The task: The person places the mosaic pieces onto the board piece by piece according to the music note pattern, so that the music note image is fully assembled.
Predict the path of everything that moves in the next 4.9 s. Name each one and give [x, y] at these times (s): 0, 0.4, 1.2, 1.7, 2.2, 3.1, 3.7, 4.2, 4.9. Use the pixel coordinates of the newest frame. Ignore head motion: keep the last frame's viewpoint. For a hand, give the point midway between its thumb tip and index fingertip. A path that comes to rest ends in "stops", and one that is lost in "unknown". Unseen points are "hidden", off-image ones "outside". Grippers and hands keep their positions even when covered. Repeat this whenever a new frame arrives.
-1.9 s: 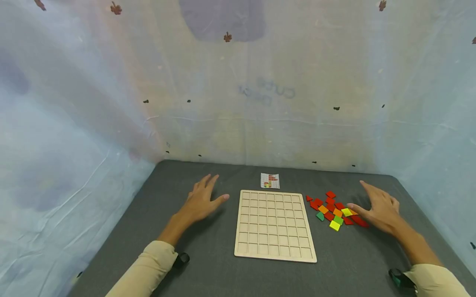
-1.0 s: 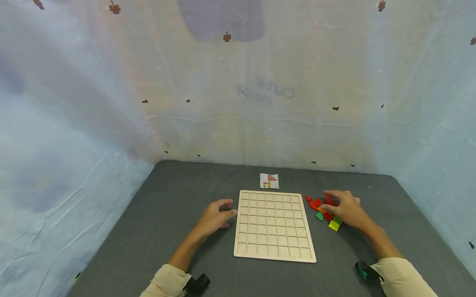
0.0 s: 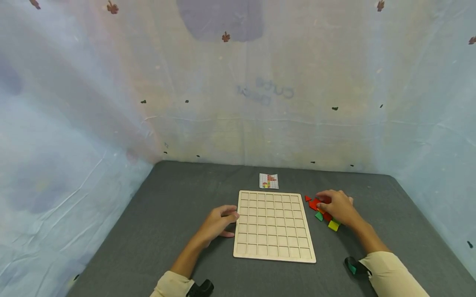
red square tile: [317, 201] [317, 202] [317, 200] [307, 199] [294, 197] [276, 196] [271, 197] stops
left hand: [235, 212] [234, 212] [236, 215] [235, 220] stops
right hand: [314, 202] [316, 204] [315, 204] [305, 202] [292, 200] [274, 198] [270, 198] stops

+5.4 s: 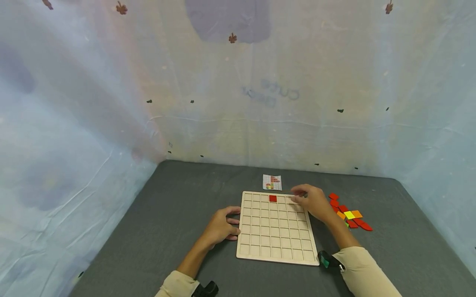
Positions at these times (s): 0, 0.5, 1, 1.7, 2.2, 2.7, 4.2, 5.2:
red triangle tile: [312, 201] [312, 201] [312, 201] [311, 200] [311, 200] [311, 199] [289, 196] [280, 199]
right hand: [289, 196] [304, 196] [307, 199] [307, 202] [307, 203] [307, 202] [286, 200] [277, 200]

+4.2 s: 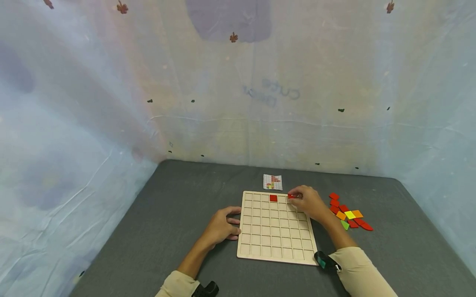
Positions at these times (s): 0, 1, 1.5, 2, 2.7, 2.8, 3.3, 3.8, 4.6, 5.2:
red triangle tile: [290, 196] [281, 198] stops
right hand: [286, 199] [278, 200] [278, 201] [279, 199] [300, 194] [303, 193] [318, 192] [329, 195] [332, 198] [330, 199]

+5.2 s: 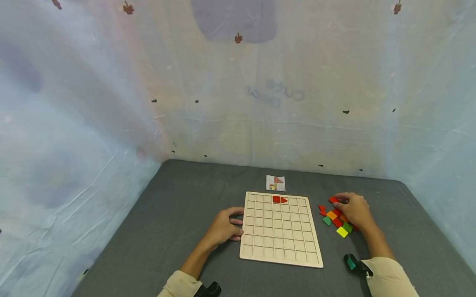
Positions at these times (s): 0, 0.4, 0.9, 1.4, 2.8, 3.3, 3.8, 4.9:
red square tile: [333, 200] [328, 199] [317, 199] [305, 200] [279, 206] stops
right hand: [334, 201] [327, 201] [317, 200] [304, 200] [277, 206] [278, 206] [275, 207] [300, 198]

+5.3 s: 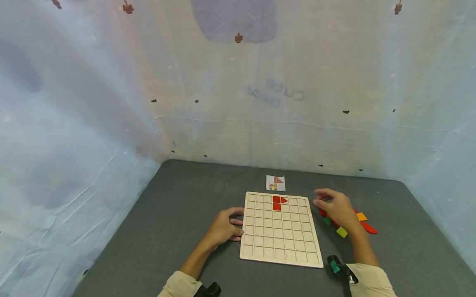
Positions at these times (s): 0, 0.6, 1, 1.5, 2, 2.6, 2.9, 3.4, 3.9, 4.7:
red square tile: [342, 208] [342, 208] [342, 208] [342, 208] [342, 207] [332, 203] [323, 201] [308, 202] [300, 203] [290, 208]
right hand: [313, 197] [332, 200] [341, 204] [344, 207] [344, 208] [333, 204] [323, 202] [308, 203] [299, 204] [288, 207]

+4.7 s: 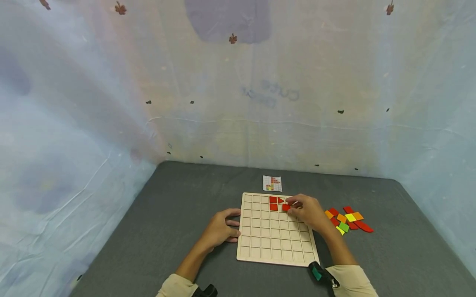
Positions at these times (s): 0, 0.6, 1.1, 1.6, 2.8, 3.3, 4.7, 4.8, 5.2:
red triangle tile: [317, 207] [317, 207] [317, 207] [317, 207] [317, 207] [318, 208] [314, 205] [313, 204] [306, 203]
right hand: [285, 207] [283, 207] [283, 208] [296, 202] [317, 204] [316, 208] [310, 208] [309, 208] [302, 206]

